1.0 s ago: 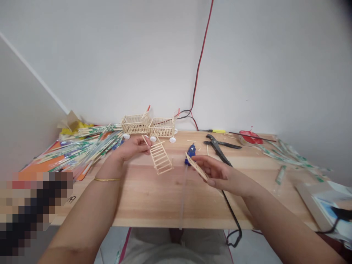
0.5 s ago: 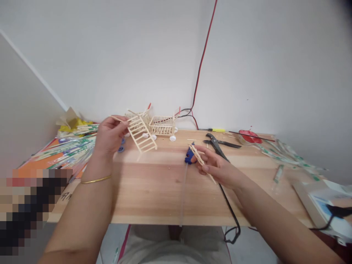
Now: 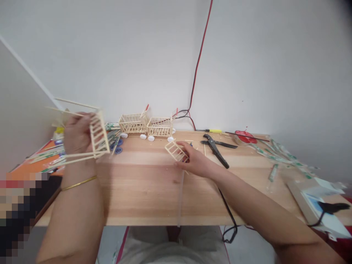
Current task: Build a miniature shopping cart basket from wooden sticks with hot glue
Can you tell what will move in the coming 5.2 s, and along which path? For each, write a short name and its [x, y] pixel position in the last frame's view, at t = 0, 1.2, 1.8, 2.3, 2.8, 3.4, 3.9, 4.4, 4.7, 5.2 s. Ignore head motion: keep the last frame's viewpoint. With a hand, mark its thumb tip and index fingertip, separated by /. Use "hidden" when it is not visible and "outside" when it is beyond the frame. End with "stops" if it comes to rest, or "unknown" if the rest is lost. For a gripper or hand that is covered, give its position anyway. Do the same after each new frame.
flat ladder-like wooden stick panel: [177, 152] [171, 157] [171, 157] [168, 156] [164, 136] [163, 126] [164, 142] [160, 168] [160, 176] [147, 176]
right hand: [176, 164]/[176, 144] [174, 192]/[174, 194] [179, 192]/[177, 189] [187, 168]/[186, 169] [189, 158]/[188, 157] [169, 151]/[166, 142] [182, 153]/[178, 153] [187, 164]/[182, 162] [185, 163]/[182, 160] [179, 194]/[171, 161]

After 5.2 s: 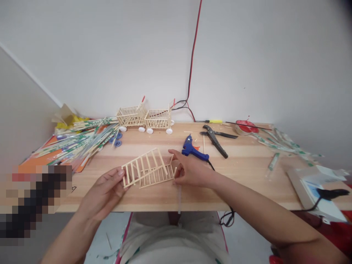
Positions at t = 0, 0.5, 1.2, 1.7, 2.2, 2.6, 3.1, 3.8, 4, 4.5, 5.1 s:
flat ladder-like wooden stick panel: [143, 167] [154, 135] [157, 138] [156, 138] [158, 140] [158, 141] [160, 140] [166, 138] [166, 139] [161, 136] [169, 137]
wooden stick panel with corner posts: [157, 176] [158, 155] [157, 147] [156, 148] [158, 149] [158, 150] [159, 149] [164, 148] stops
left hand: [127, 172]/[127, 174] [141, 140]/[139, 142] [144, 135]/[140, 144] [143, 134]/[142, 138] [142, 147]/[143, 136] [145, 150]/[143, 137] [148, 149]/[148, 133] [149, 148]/[150, 132] [148, 141]/[152, 132] [145, 133]/[145, 126] [158, 131]/[156, 127]
right hand: [176, 183]/[168, 152] [172, 158]/[169, 145] [176, 151]/[173, 129] [170, 151]/[172, 132] [172, 151]/[173, 135] [171, 152]/[171, 135] [172, 150]/[173, 135] [178, 150]/[179, 132] [178, 150]/[179, 133] [175, 152]/[176, 129] [189, 134]/[183, 135]

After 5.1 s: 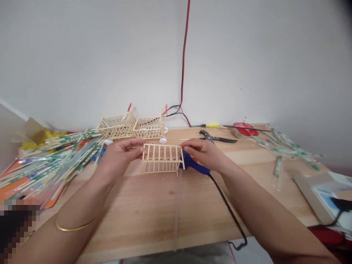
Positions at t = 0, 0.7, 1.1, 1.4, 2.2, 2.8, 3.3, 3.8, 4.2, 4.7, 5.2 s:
flat ladder-like wooden stick panel: [163, 153] [162, 154] [160, 154] [158, 155] [156, 157] [153, 158] [152, 157] [148, 145] [145, 137] [136, 130] [130, 126]
blue hot glue gun: [188, 159] [188, 159] [188, 159] [188, 159] [188, 159] [188, 159] [188, 159] [191, 153] [199, 137] [203, 142] [199, 149]
left hand: [148, 148]/[146, 142] [147, 147]/[145, 142] [146, 147]/[143, 143] [144, 148]/[142, 146] [144, 149]/[143, 147] [145, 164]/[144, 146] [144, 165]/[144, 147] unknown
right hand: [186, 148]/[179, 148] [181, 147]/[178, 149] [179, 148]/[177, 149] [177, 149]/[176, 150] [175, 150]/[174, 152] [174, 152]/[173, 153] [184, 150]/[182, 144] [197, 162]/[197, 159] [197, 144]/[196, 148] [205, 144]/[198, 157] [199, 150]/[201, 164]

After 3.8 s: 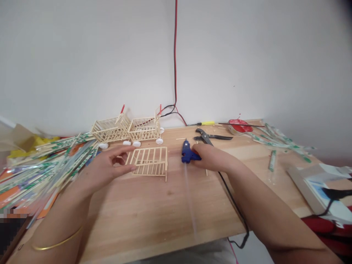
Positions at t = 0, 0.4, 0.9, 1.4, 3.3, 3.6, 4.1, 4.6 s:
flat ladder-like wooden stick panel: [144, 147] [140, 139] [129, 133] [124, 129] [131, 132] stops
blue hot glue gun: [188, 153] [194, 136] [199, 141] [194, 148] [193, 149] [191, 151] [208, 146] [194, 157]
right hand: [194, 161]/[194, 158] [193, 144]/[192, 148] [200, 143]/[194, 156] [195, 150]/[198, 163] [191, 150]/[200, 161] [189, 154]/[196, 164] [212, 148]/[204, 161] [197, 157]/[200, 167]

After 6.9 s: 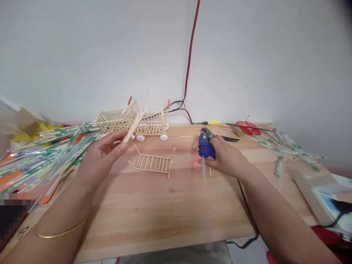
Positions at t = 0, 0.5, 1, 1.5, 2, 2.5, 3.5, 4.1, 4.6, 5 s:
flat ladder-like wooden stick panel: [134, 127] [150, 152] [155, 152] [155, 152] [154, 152] stops
blue hot glue gun: [205, 146] [197, 155] [197, 150] stops
left hand: [128, 143]/[130, 132] [137, 162]/[142, 139] [141, 161]/[148, 141] [142, 159]/[147, 141] [141, 159]/[147, 142] [140, 159]/[148, 142] stops
right hand: [200, 159]/[206, 148] [189, 160]/[188, 151] [170, 170]/[172, 148] [172, 167]/[170, 151] [172, 167]/[169, 152] [171, 167]/[169, 152] stops

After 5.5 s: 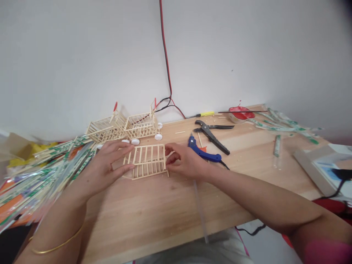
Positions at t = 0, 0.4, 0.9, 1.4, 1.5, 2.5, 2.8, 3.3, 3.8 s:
wooden stick panel with corner posts: [150, 169] [148, 170] [148, 171] [148, 172] [148, 172] [144, 175] stops
left hand: [133, 165]/[137, 148] [134, 165]/[137, 148] [132, 166]/[136, 149] [133, 168]/[138, 151] [133, 168]/[137, 151] [133, 170]/[136, 153] stops
right hand: [170, 167]/[163, 154] [167, 153]/[162, 152] [163, 151]/[162, 154] [163, 150]/[161, 154] [162, 150]/[161, 154] [167, 163]/[160, 154] [167, 163]/[159, 157] [168, 164]/[159, 156] [175, 154]/[167, 143]

